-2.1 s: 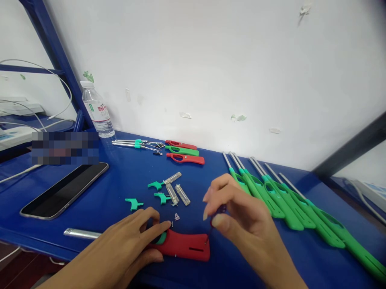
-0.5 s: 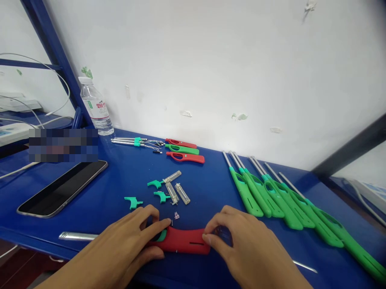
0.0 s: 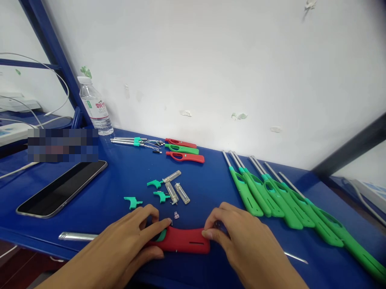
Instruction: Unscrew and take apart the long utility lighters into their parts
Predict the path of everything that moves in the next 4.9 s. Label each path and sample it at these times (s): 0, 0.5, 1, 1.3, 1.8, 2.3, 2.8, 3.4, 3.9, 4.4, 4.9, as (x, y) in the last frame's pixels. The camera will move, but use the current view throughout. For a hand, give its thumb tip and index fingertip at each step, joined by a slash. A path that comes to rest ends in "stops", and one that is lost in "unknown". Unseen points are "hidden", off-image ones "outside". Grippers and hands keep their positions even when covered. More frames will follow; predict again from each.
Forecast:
small screwdriver with red-purple handle: (289, 255) (289, 258) (288, 258) (285, 255) (282, 257) hidden hidden (265, 264) (261, 246) (257, 232) (254, 219)
red lighter casing, front half: (181, 240) (181, 239) (181, 236) (180, 234) (179, 233) (183, 238) (177, 238) (179, 239) (179, 239) (193, 225) (200, 221)
metal lighter tube with teal collar: (80, 237) (78, 239) (76, 240) (74, 243) (70, 245) (83, 238) (82, 239) (70, 238) (70, 238) (96, 206) (68, 243)
teal plastic trigger: (162, 236) (162, 235) (162, 234) (162, 232) (162, 232) (166, 235) (167, 235) (168, 235) (168, 235) (183, 220) (185, 226)
left hand: (164, 243)/(174, 224) (167, 245)/(175, 224) (166, 242)/(175, 220) (166, 244)/(174, 220) (163, 243)/(171, 220) (163, 241)/(177, 220) (171, 241)/(171, 227) (148, 208)/(154, 209) (145, 218)/(149, 208) (153, 231)/(164, 213) (155, 239)/(163, 225)
right hand: (211, 226)/(207, 236) (211, 225)/(206, 234) (210, 219)/(204, 230) (209, 218)/(204, 228) (209, 215)/(205, 226) (203, 202)/(197, 210) (181, 212)/(179, 226) (186, 211)/(181, 226) (196, 219)/(198, 217) (213, 226)/(216, 235) (219, 222)/(220, 220)

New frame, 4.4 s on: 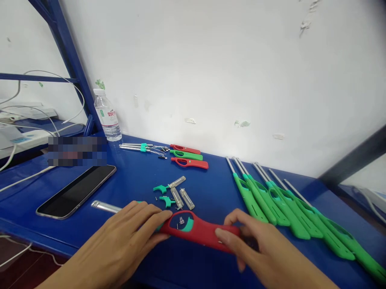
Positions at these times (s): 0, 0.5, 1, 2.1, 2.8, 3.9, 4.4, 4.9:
small screwdriver with red-purple handle: (262, 239) (258, 226) hidden hidden hidden hidden hidden hidden
red lighter casing, front half: (199, 230) (205, 226) (197, 247) (196, 250) (208, 226) (204, 230) stops
metal lighter tube with teal collar: (111, 209) (89, 241) (110, 231) (152, 239) (148, 236) (114, 228) (113, 228) (126, 230)
teal plastic trigger: (189, 225) (191, 230) (193, 247) (189, 253) (184, 253) (182, 252) (168, 215) (165, 214)
left hand: (161, 234)/(171, 217) (164, 241)/(170, 229) (165, 238)/(177, 239) (156, 245)/(161, 244) (153, 240)/(155, 241) (171, 234)/(175, 246) (170, 227)/(177, 224) (181, 247)/(192, 251)
right hand: (218, 232)/(221, 241) (224, 228)/(225, 226) (194, 248)/(193, 244) (185, 265)/(190, 250) (195, 232)/(201, 230) (222, 257)/(210, 257) (219, 245)/(213, 253) (211, 248)/(206, 255)

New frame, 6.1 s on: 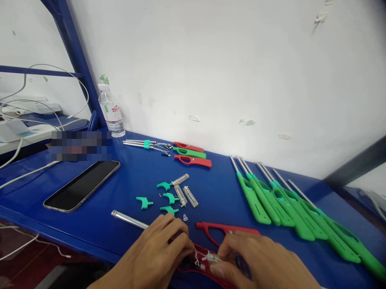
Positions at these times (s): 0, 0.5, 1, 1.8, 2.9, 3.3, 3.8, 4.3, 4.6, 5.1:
small screwdriver with red-purple handle: hidden hidden hidden (278, 247) (304, 281) (294, 274) (296, 275) (309, 282) (318, 286) outside
red lighter casing, front half: (227, 233) (227, 233) (227, 233) (227, 233) (227, 233) (227, 233) (227, 233) (227, 233) (227, 233) (222, 225)
red lighter casing, back half: (204, 264) (206, 258) (194, 259) (200, 256) (196, 247) (196, 244) (199, 250) (222, 228) (239, 216) (207, 170)
metal lighter tube with teal collar: (135, 222) (129, 225) (127, 225) (152, 233) (148, 170) (147, 155) (143, 150) (151, 152) stops
left hand: (185, 242)/(190, 256) (186, 241)/(195, 240) (183, 242)/(191, 258) (163, 200)/(173, 191) unknown

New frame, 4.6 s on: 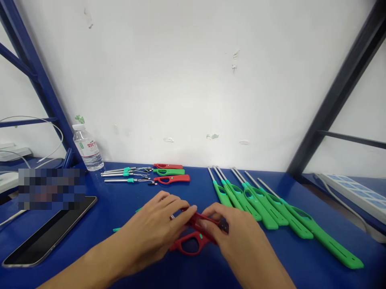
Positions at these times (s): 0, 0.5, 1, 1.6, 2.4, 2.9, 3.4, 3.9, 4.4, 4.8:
small screwdriver with red-purple handle: (279, 271) (290, 274) hidden hidden hidden hidden (295, 265) (276, 255) (284, 258) (269, 241)
red lighter casing, front half: (196, 242) (201, 237) (217, 248) (190, 184) (182, 184) (181, 181) (176, 182) stops
red lighter casing, back half: (201, 222) (185, 186) (178, 188) hidden hidden hidden hidden hidden hidden hidden
clear fuel tank: (181, 225) (181, 225) (181, 225) (181, 225) (181, 225) (181, 225) (181, 225) (170, 213) (161, 205) (157, 207)
green utility lighter: (223, 196) (223, 196) (223, 196) (223, 196) (223, 196) (223, 196) (224, 198) (216, 201) (218, 201) (232, 190)
left hand: (181, 221)/(198, 211) (183, 193)/(184, 184) (209, 262)/(212, 234) (186, 193)/(186, 183) (177, 188)/(176, 180) (176, 187)/(175, 179) (182, 198)/(182, 189) (175, 219)/(179, 217) (162, 207)/(166, 202) (154, 198)/(168, 186)
right hand: (203, 219)/(201, 224) (218, 253)/(209, 227) (232, 259)/(226, 248) (232, 201)/(234, 209) (219, 204)/(220, 213) (218, 205)/(218, 215) (233, 209)/(234, 211) (221, 212)/(225, 222) (222, 211)/(225, 223) (238, 194)/(242, 217)

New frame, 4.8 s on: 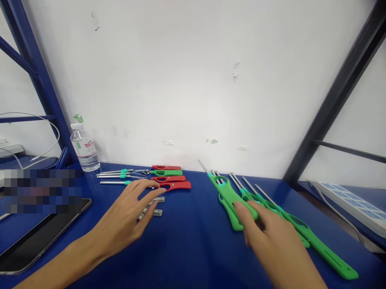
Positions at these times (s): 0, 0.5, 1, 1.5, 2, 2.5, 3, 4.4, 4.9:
small screwdriver with red-purple handle: (266, 250) (240, 219) (211, 221) (188, 220) (188, 221) (192, 219) (187, 220) (191, 217) (186, 225)
green utility lighter: (230, 197) (165, 243) (153, 251) (150, 244) (150, 244) (157, 247) stops
left hand: (152, 203)/(166, 191) (149, 255)/(164, 232) (143, 265)/(161, 241) (145, 263)/(163, 242) (145, 263)/(161, 245) (149, 265)/(167, 242) stops
right hand: (236, 201)/(240, 225) (215, 196)/(222, 228) (211, 187)/(217, 237) (187, 198)/(184, 221) (187, 202)/(188, 216) (189, 202)/(186, 210) (186, 206)/(183, 210) (191, 200)/(186, 202) (185, 218)/(183, 222)

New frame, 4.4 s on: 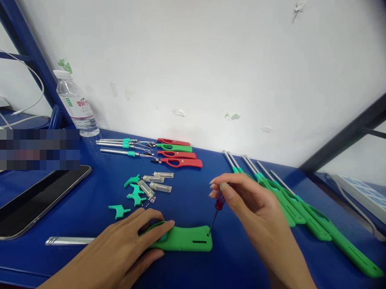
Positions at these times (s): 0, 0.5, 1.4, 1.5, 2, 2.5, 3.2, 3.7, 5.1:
small screwdriver with red-purple handle: (219, 205) (220, 219) (230, 215) (227, 210) (220, 208) (215, 205) hidden hidden (230, 211)
green utility lighter: (174, 238) (175, 238) (175, 239) (174, 239) (175, 236) (176, 235) (175, 231) (190, 219) (182, 236)
left hand: (160, 245)/(178, 224) (158, 243)/(177, 224) (160, 244)/(177, 225) (161, 242)/(177, 223) (166, 242)/(176, 203) (166, 241)/(177, 209) (167, 240)/(176, 211) (143, 233)/(158, 212) (147, 236)/(146, 236)
right hand: (218, 183)/(211, 185) (217, 208)/(214, 214) (222, 176)/(220, 208) (216, 176)/(222, 199) (204, 187)/(224, 193) (210, 182)/(208, 186) (202, 195)/(199, 193) (191, 217)/(193, 228) (171, 268)/(172, 235)

